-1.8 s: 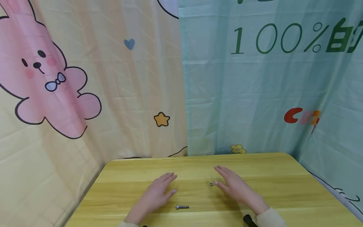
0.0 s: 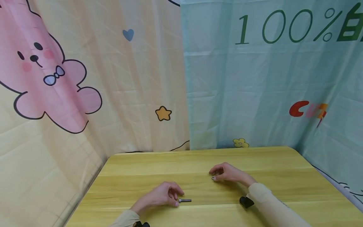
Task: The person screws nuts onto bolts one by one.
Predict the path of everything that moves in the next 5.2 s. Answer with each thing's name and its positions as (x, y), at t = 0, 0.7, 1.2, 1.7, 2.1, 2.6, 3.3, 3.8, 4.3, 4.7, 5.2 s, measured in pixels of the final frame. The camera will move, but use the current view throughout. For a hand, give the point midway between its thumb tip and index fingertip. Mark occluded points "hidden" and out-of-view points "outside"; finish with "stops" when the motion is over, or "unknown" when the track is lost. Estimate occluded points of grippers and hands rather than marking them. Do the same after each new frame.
silver metal bolt: (185, 201) (185, 199) (185, 199) (185, 199) (185, 197) (184, 190) (184, 184) (184, 179) (184, 175) (184, 172) (186, 171)
small silver hex nut: (213, 178) (213, 177) (213, 177) (213, 178) (213, 177) (213, 177) (213, 174) (214, 171) (215, 169) stops
left hand: (180, 203) (181, 203) (180, 202) (180, 201) (180, 199) (179, 193) (179, 187) (180, 182) (179, 177) (179, 174) (182, 172)
right hand: (210, 178) (211, 179) (211, 180) (211, 180) (211, 180) (211, 180) (211, 177) (211, 172) (212, 171) (216, 168) (216, 169)

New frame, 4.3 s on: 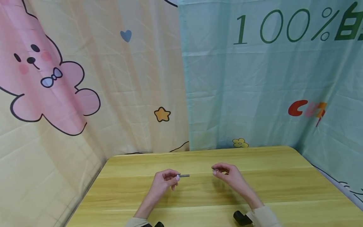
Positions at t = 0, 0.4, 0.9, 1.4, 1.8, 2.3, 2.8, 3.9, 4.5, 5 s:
silver metal bolt: (183, 176) (183, 173) (186, 172) (185, 171) (186, 169) (184, 169) (178, 166) stops
small silver hex nut: (214, 170) (217, 168) (217, 168) (217, 167) (214, 168) (180, 181) (180, 181) (174, 179) (177, 182) (180, 182)
left hand: (178, 179) (178, 175) (181, 173) (180, 172) (182, 170) (180, 170) (173, 167) stops
right hand: (211, 171) (215, 169) (215, 169) (215, 168) (212, 169) (210, 173) (198, 176) (172, 182) (175, 184) (178, 185)

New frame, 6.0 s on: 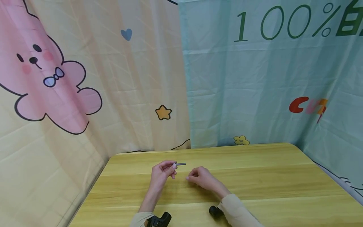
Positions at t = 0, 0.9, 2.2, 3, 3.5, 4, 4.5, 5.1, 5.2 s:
silver metal bolt: (180, 164) (182, 164) (189, 165) (197, 168) stops
left hand: (175, 165) (177, 165) (184, 166) (192, 170) stops
right hand: (186, 181) (201, 171) (201, 169) (201, 169) (201, 170) (203, 171) (200, 170) stops

